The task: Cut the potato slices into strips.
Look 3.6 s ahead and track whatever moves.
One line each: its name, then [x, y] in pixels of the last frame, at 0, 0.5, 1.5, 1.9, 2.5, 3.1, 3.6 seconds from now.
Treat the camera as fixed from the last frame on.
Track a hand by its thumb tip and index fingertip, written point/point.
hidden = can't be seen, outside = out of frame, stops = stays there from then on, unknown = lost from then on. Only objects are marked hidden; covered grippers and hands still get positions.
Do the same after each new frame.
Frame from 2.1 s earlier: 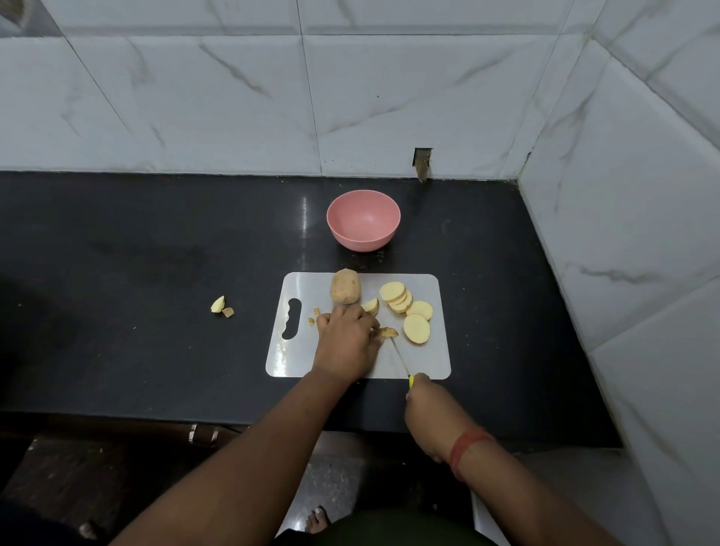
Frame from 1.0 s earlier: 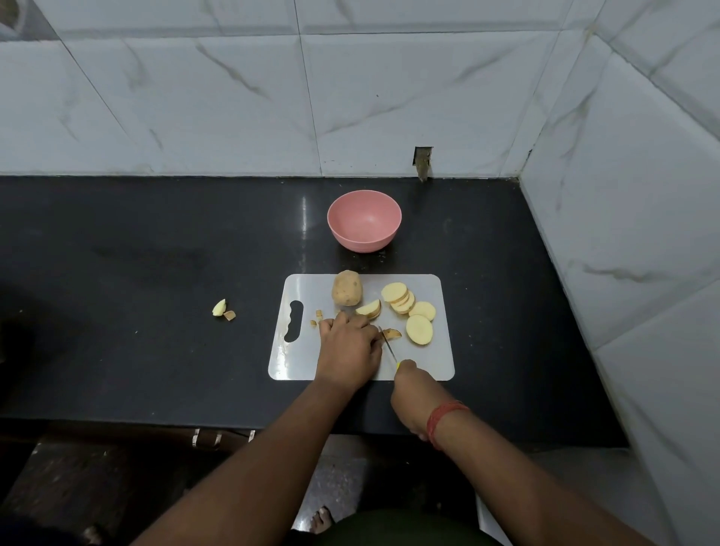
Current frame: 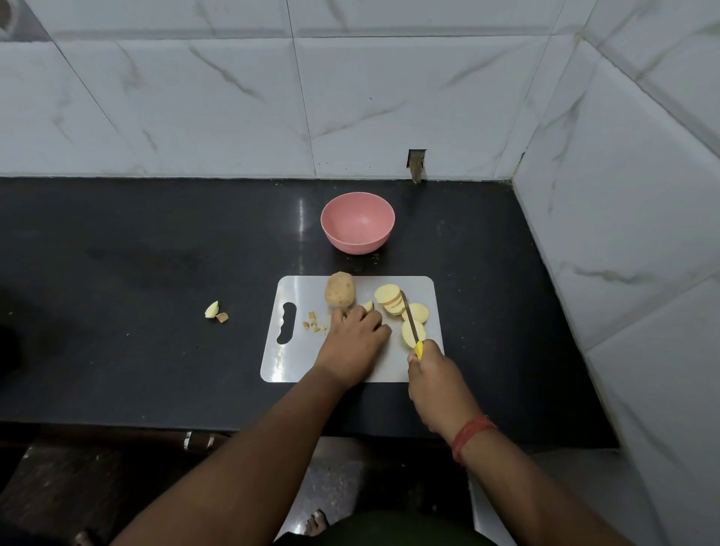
stack of halved potato slices: [367, 306] [367, 306] hidden hidden hidden hidden [376, 329]
left hand: [371, 343]/[375, 337] [336, 333]/[338, 331] [357, 321]/[364, 311] [363, 316]/[366, 303] [364, 317]/[370, 311] [367, 320]/[369, 313] [387, 344]/[377, 324]

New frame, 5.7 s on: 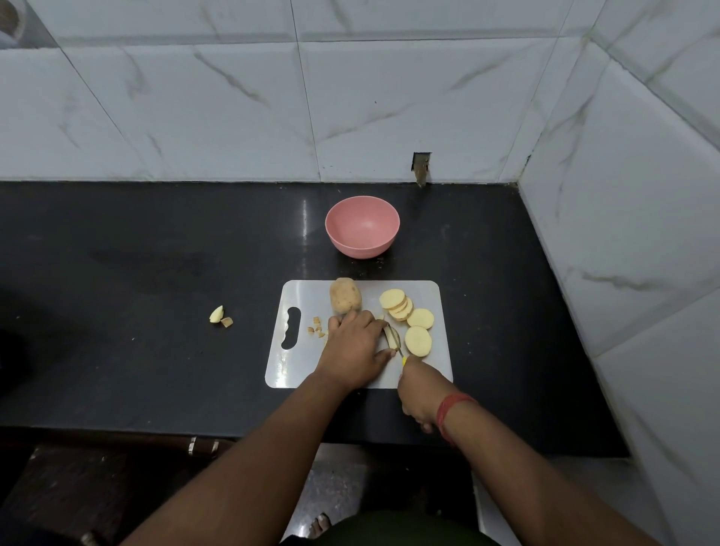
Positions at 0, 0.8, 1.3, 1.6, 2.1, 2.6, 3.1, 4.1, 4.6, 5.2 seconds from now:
yellow-handled knife: [399, 351] [414, 383] [423, 360] [421, 359] [416, 359] [410, 359] [399, 354] [396, 356] stops
left hand: [396, 347]/[385, 322] [396, 346]/[384, 324] [388, 340]/[395, 328] [394, 339]/[384, 327] [392, 340]/[386, 328] [384, 347]/[380, 333] [384, 346]/[376, 341] [381, 346]/[376, 338] [382, 345]/[376, 339] [375, 348]/[369, 346]
right hand: [418, 414]/[428, 413] [439, 469]/[431, 457] [433, 389]/[431, 394] [432, 389]/[429, 392] [426, 385]/[427, 388] [420, 385]/[419, 387] [412, 389]/[402, 397] [443, 353]/[424, 362] unknown

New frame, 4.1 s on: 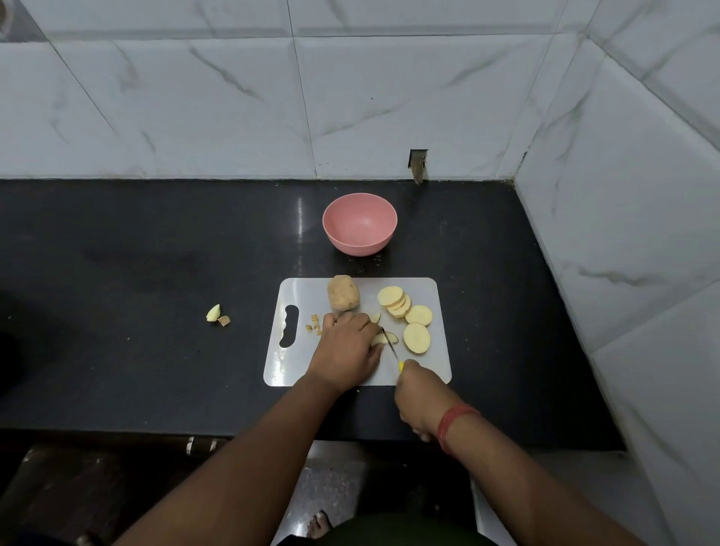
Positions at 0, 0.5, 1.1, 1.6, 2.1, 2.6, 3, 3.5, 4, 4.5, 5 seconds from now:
yellow-handled knife: [395, 353] [394, 355] [393, 357] [389, 358] [401, 373] [390, 365] [389, 367] [418, 351] [422, 343] [415, 342] [416, 341]
half-round potato slice: [375, 317] [375, 317] [375, 317] [375, 317] [375, 317] [375, 317] [375, 317] [375, 317] [375, 317] [375, 317] [387, 331]
left hand: [380, 343]/[374, 336] [380, 342]/[375, 336] [374, 345]/[367, 344] [373, 344]/[368, 348] [376, 348]/[366, 340] [372, 348]/[367, 349] [371, 347]/[367, 349] [380, 350]/[377, 335] [359, 345]/[362, 339] [355, 339]/[356, 325] [394, 332]/[379, 324]

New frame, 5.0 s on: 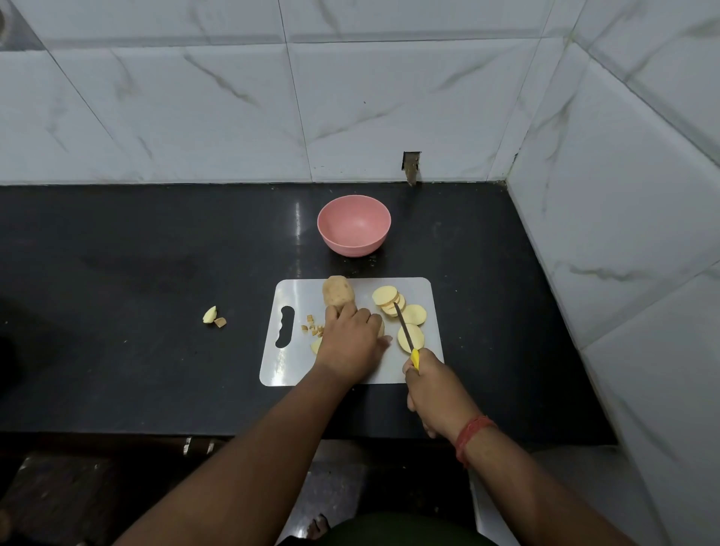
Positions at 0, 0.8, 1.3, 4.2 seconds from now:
yellow-handled knife: [409, 339] [395, 344] [393, 342] [411, 363]
left hand: [389, 331]/[374, 323] [386, 339]/[376, 320] [384, 339]/[376, 321] [375, 336]/[387, 322]
right hand: [409, 360]/[408, 370] [402, 370]/[402, 369] [402, 365]/[401, 361] [421, 383]/[418, 390]

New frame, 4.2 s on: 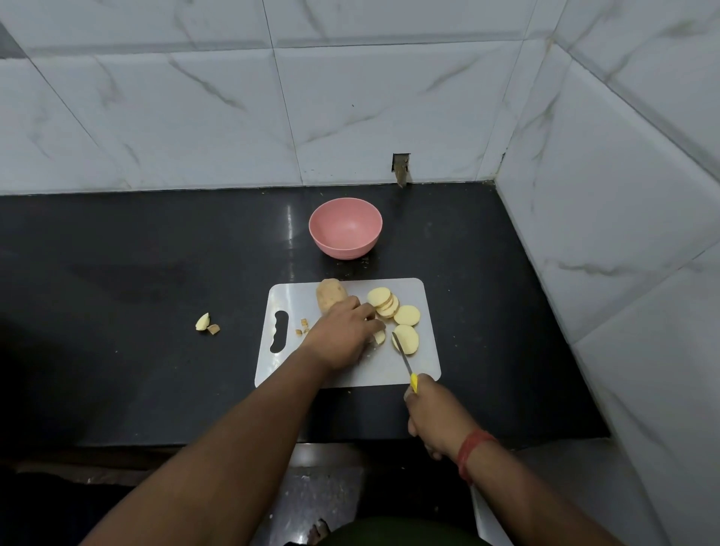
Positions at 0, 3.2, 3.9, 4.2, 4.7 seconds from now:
yellow-handled knife: [406, 364] [385, 358] [375, 350] [373, 351] [380, 362]
left hand: [370, 337]/[382, 323] [369, 333]/[358, 331] [363, 336]/[355, 339] stops
right hand: [416, 383]/[414, 390] [399, 383]/[393, 380] [386, 379]/[389, 380] [382, 380]/[387, 380] unknown

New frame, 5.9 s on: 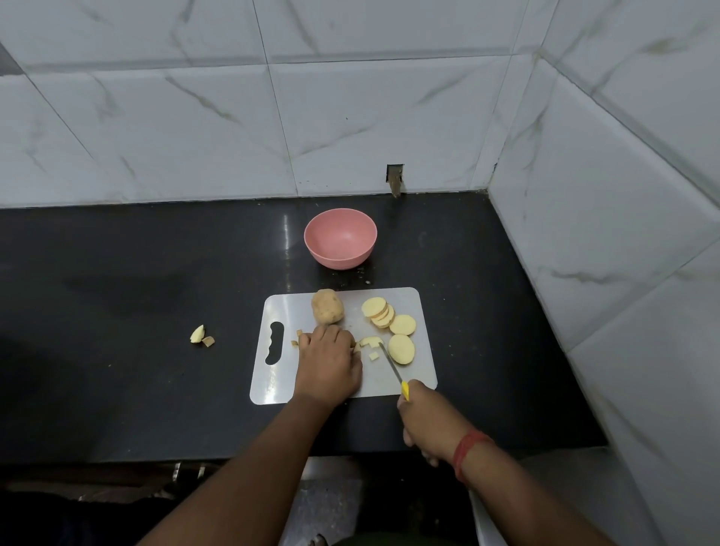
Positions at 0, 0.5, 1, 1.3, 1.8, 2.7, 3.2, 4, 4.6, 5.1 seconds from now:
yellow-handled knife: [397, 374] [399, 368] [401, 362] [398, 364] [387, 370] [379, 376] [369, 373] stops
left hand: [355, 352]/[349, 349] [350, 345]/[349, 343] [344, 349]/[348, 345] [345, 344]/[345, 339] [348, 341]/[348, 339] [340, 344]/[346, 336] [350, 347]/[346, 345] [348, 344]/[350, 342] [343, 349]/[347, 348] [349, 343]/[348, 343]
right hand: [408, 396]/[403, 402] [404, 390]/[405, 399] [408, 385]/[406, 394] [405, 384]/[403, 393] [394, 392]/[393, 401] [388, 399]/[388, 400] [380, 402]/[379, 402] [388, 400]/[384, 394] [390, 402]/[389, 401] [390, 405]/[387, 402]

